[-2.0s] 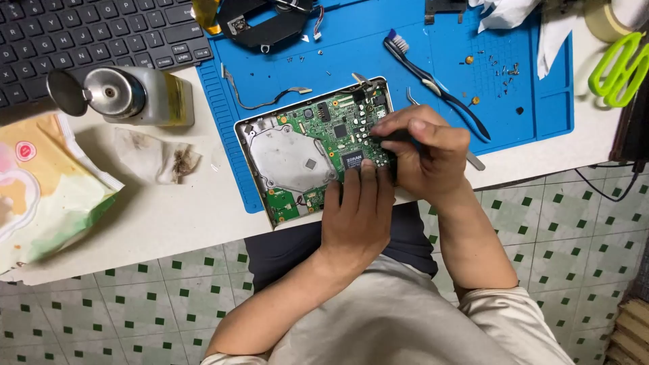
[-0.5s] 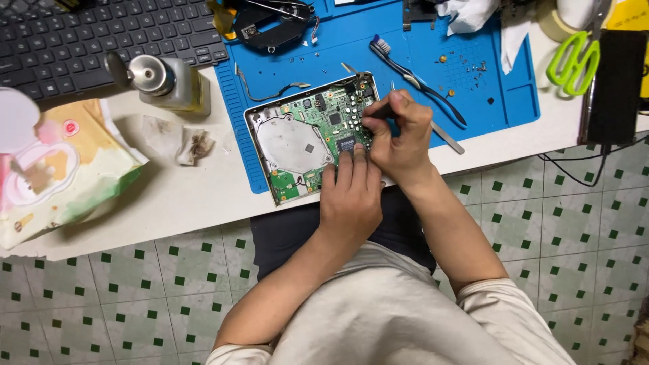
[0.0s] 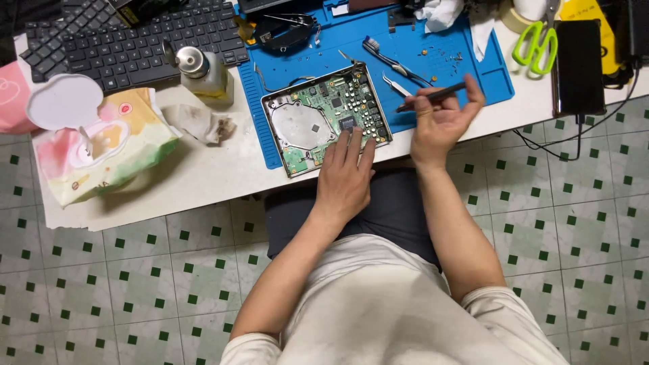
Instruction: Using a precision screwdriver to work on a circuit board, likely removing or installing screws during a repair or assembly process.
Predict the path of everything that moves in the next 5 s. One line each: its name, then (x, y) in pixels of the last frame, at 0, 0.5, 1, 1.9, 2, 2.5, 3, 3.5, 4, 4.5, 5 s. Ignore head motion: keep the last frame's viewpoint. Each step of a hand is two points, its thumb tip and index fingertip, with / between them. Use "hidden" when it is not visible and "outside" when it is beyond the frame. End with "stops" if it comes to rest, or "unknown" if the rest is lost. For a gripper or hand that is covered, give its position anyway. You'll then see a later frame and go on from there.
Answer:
black precision screwdriver: (434, 96) (434, 94) (433, 98) (432, 99) (431, 99) (430, 98) (431, 105) (459, 65) outside (330, 3) (322, 10)
left hand: (372, 172)/(372, 139) (343, 187)/(348, 171) (284, 166)/(285, 162) (245, 149)/(243, 141) (243, 145)/(238, 137) (252, 137)/(247, 132) (256, 137)/(250, 132) (258, 128)/(255, 126) (259, 124)/(259, 122) (261, 125)/(260, 124) (262, 124)/(265, 127)
right hand: (418, 93)/(469, 78) (425, 93)/(460, 73) (423, 99)/(459, 78) (425, 99)/(461, 77) (424, 98)/(460, 76) (428, 94)/(464, 76) (428, 105)/(463, 86) (456, 62)/(465, 63) (321, 1)/outside (322, 12)/outside (316, 19)/outside

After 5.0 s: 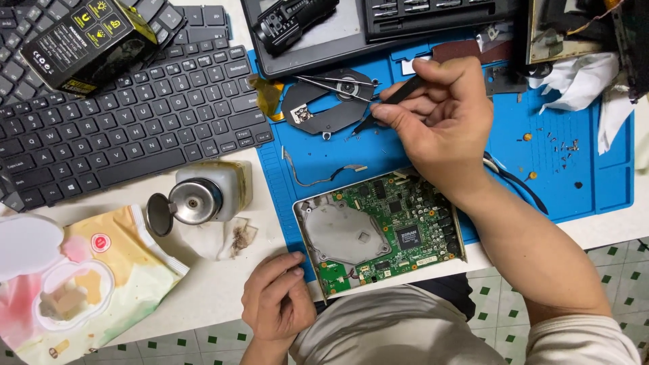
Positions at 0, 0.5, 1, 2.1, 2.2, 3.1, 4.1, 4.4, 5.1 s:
black precision screwdriver: (390, 101) (392, 100) (455, 117) (442, 243) (440, 245) (429, 242) (427, 242) (428, 244) (421, 254)
left hand: (294, 273)/(298, 273) (294, 271)/(299, 272) (300, 276)/(303, 274) (401, 288)/(398, 267) (400, 288)/(399, 269) (388, 289)/(397, 262) (385, 288)/(396, 262) stops
right hand: (378, 110)/(419, 77) (381, 107)/(424, 72) (444, 109)/(535, 72) (433, 238)/(491, 251) (433, 242)/(491, 254) (419, 242)/(467, 246) (420, 241)/(468, 245) (417, 243)/(466, 249) (409, 253)/(449, 264)

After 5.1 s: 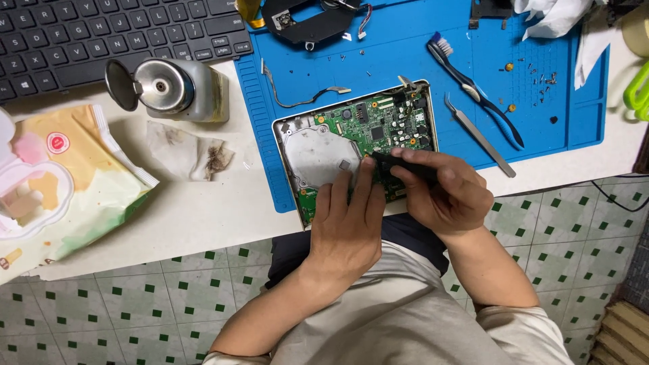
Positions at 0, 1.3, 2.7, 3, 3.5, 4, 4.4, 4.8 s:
black precision screwdriver: (406, 165) (405, 155) (393, 152) (389, 153) (390, 150) (389, 157) (387, 157) (385, 153)
right hand: (393, 172)/(433, 165) (396, 161)/(436, 144) (379, 157)/(409, 143) (383, 156)/(408, 146) (377, 158)/(407, 141) (377, 160)/(401, 149) (375, 158)/(403, 148) (372, 155)/(397, 147)

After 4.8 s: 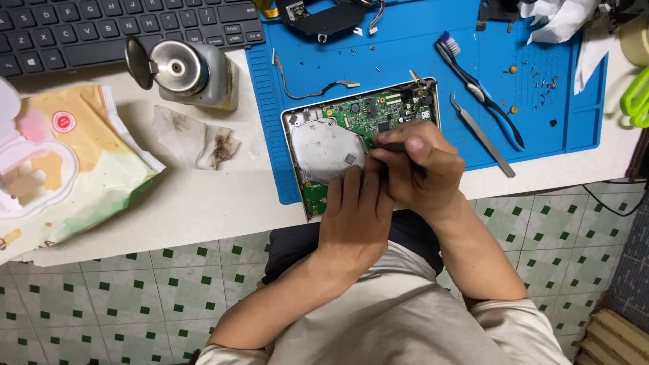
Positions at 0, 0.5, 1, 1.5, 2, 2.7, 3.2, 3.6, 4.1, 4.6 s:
black precision screwdriver: (393, 146) (395, 144) (393, 146) (400, 145) (439, 163) (463, 159) (469, 174) (465, 178) stops
left hand: (374, 203)/(384, 178) (376, 199)/(383, 179) (379, 200)/(384, 177) (381, 198)/(382, 185) (381, 210)/(385, 195) (317, 176)/(283, 152) (324, 178)/(307, 161) (337, 172)/(321, 164) (398, 171)/(296, 131) (395, 165)/(305, 130)
right hand: (380, 149)/(407, 140) (382, 147)/(411, 137) (385, 145)/(408, 137) (389, 144)/(418, 137) (417, 155)/(492, 157) (447, 160)/(452, 137) (444, 171)/(447, 158) (440, 183)/(438, 166) (448, 180)/(438, 178) (448, 178)/(435, 177)

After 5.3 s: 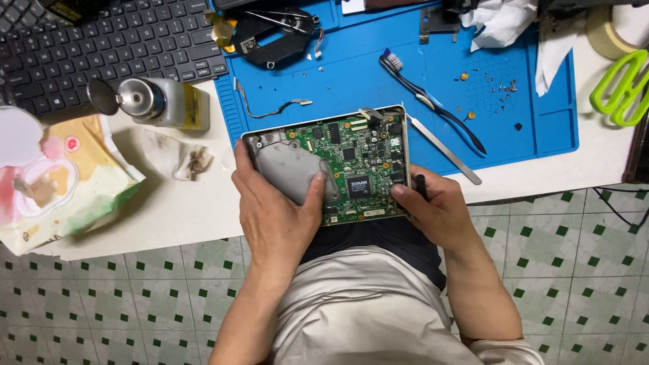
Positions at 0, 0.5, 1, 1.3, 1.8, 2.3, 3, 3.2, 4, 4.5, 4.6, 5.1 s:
black precision screwdriver: (420, 187) (423, 186) (423, 190) (424, 191) (420, 186) (419, 181) (416, 179) (416, 181) (420, 188) (467, 168) (476, 154) outside
left hand: (319, 176)/(237, 141) (275, 178)/(262, 141) (270, 177)/(262, 147) (271, 177)/(264, 151) (272, 176)/(263, 158) (275, 171)/(264, 152) (271, 171)/(263, 150) (278, 178)/(266, 158) (271, 176)/(247, 147) (256, 162)/(235, 131) (248, 142)/(233, 111) (286, 84)/(284, 76)
right hand: (396, 188)/(403, 200) (401, 187)/(393, 191) (399, 193)/(392, 174) (397, 195)/(391, 175) (395, 189)/(389, 173) (392, 181)/(387, 192) (393, 180)/(384, 188) (394, 182)/(384, 184) (403, 180)/(408, 153) (448, 175)/(444, 139) (461, 180)/(449, 132) (394, 1)/outside

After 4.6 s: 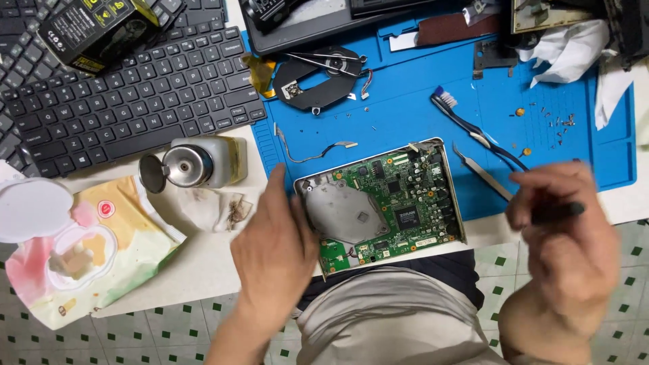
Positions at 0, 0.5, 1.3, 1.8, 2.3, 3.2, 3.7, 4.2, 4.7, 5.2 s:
black precision screwdriver: (553, 213) (523, 58) (395, 75) (384, 79) (393, 71) (394, 78) (394, 79) (403, 74) (404, 82) (410, 79)
left hand: (299, 201)/(278, 168) (333, 134)/(329, 124) (314, 144)/(322, 116) (315, 140)/(324, 121) (326, 125)/(324, 117) (348, 130)/(337, 114) (349, 125)/(346, 122) (342, 129)/(341, 123) stops
right hand: (535, 239)/(517, 185) (474, 64)/(504, 45) (385, 88)/(421, 46) (372, 92)/(404, 55) (387, 79)/(425, 39) (389, 80)/(426, 36) (389, 79)/(427, 36) (394, 72)/(434, 30) (396, 79)/(435, 39) (405, 75)/(443, 37)

